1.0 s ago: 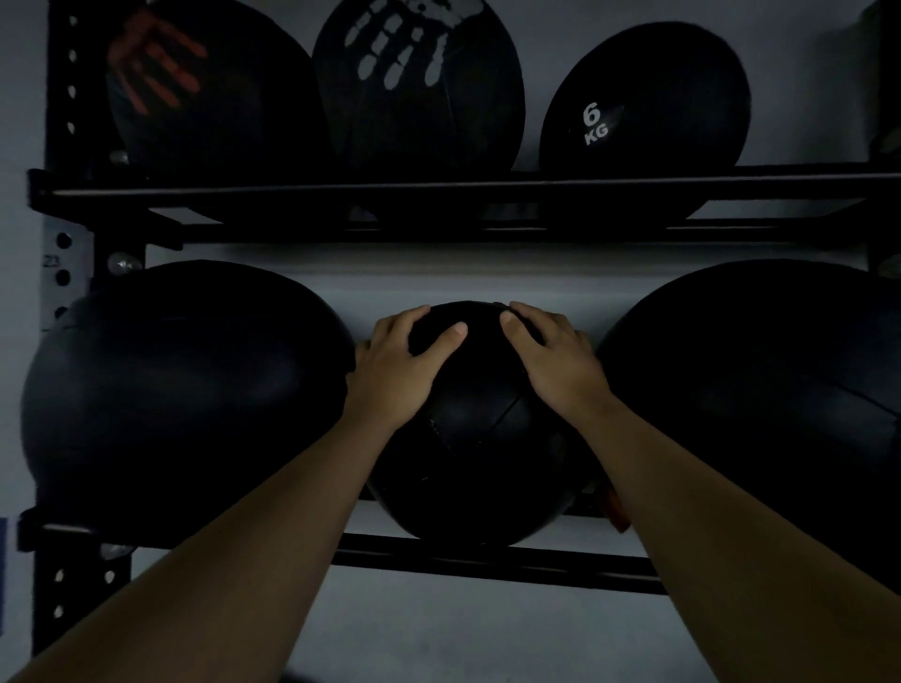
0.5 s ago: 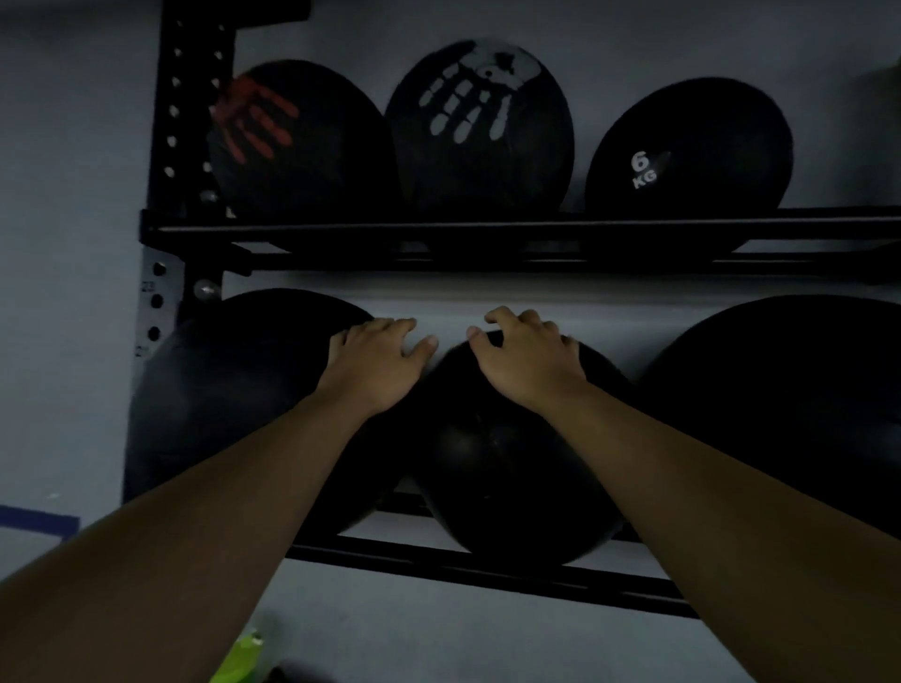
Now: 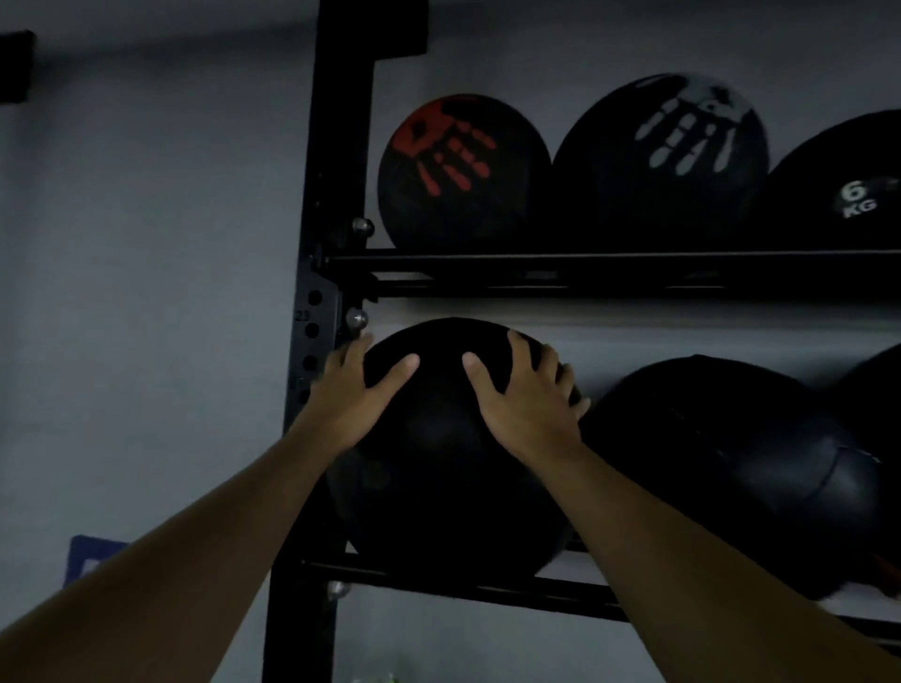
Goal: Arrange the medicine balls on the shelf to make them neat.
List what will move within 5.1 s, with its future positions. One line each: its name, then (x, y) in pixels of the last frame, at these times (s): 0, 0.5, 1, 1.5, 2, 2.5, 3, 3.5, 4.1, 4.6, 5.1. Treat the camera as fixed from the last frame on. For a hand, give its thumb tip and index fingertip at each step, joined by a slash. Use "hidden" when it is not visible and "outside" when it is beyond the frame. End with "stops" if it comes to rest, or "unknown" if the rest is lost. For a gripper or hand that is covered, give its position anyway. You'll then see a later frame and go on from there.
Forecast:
black 6 KG medicine ball: (845, 197) (845, 197) (845, 197) (845, 197) (845, 197) (874, 195) (862, 191) (867, 195) (876, 193) stops
left hand: (415, 353)/(373, 334) (414, 354)/(377, 340) (492, 332)/(478, 312) (810, 212)/(789, 194) outside outside outside/(871, 113) outside/(871, 111) (785, 96)/(764, 78) (607, 114)/(593, 96) (626, 127)/(606, 103)
right hand: (468, 354)/(506, 332) (482, 362)/(516, 331) (578, 333)/(592, 301) outside outside outside outside/(890, 123) outside/(899, 115) (826, 94)/(801, 110) (638, 112)/(640, 93) (647, 118)/(652, 80)

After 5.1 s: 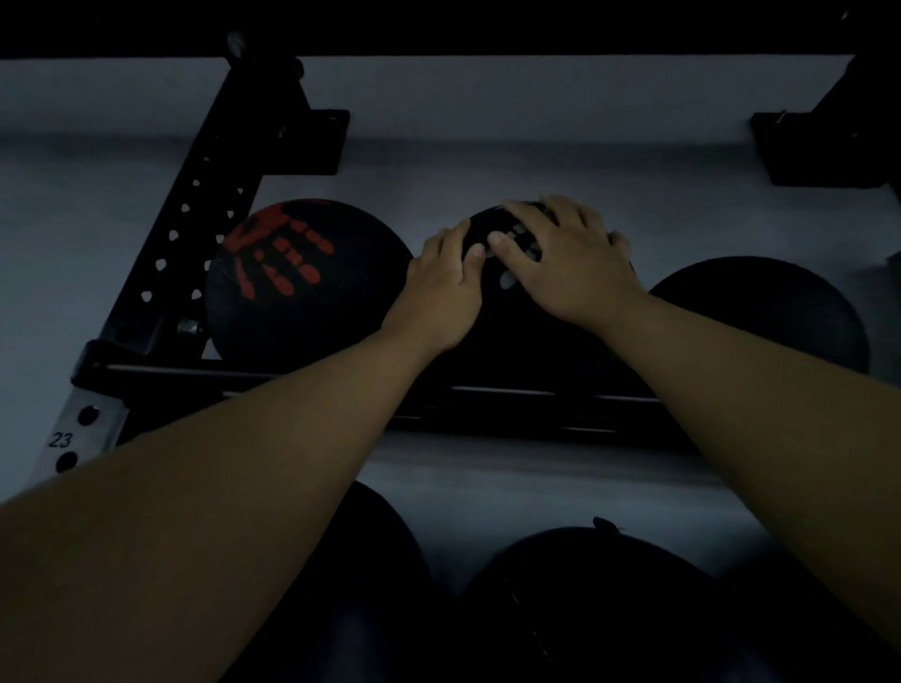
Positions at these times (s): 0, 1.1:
black ball with white handprint: (528, 303) (464, 294)
left hand: (478, 242)/(466, 219) (224, 233)/(249, 219)
right hand: (496, 234)/(508, 201) (241, 227)/(276, 201)

